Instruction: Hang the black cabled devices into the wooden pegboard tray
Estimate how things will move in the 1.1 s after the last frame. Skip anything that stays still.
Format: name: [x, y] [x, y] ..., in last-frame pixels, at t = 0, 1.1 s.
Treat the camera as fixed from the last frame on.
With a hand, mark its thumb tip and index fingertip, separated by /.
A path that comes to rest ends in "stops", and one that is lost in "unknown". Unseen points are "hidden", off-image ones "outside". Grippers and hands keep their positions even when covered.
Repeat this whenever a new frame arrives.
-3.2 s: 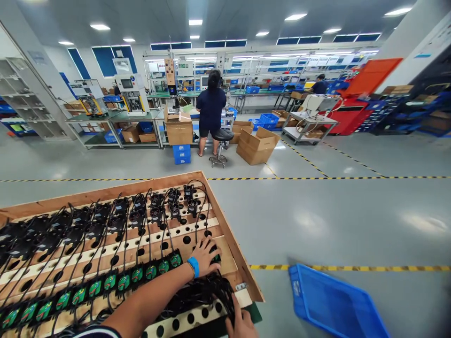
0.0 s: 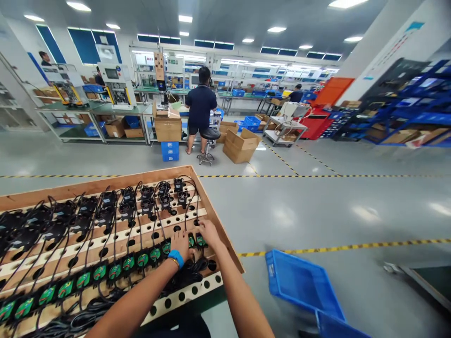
left hand: [194, 249]/[189, 230] [202, 247]/[199, 232]
right hand: [199, 228]/[198, 224] [203, 243]/[198, 232]

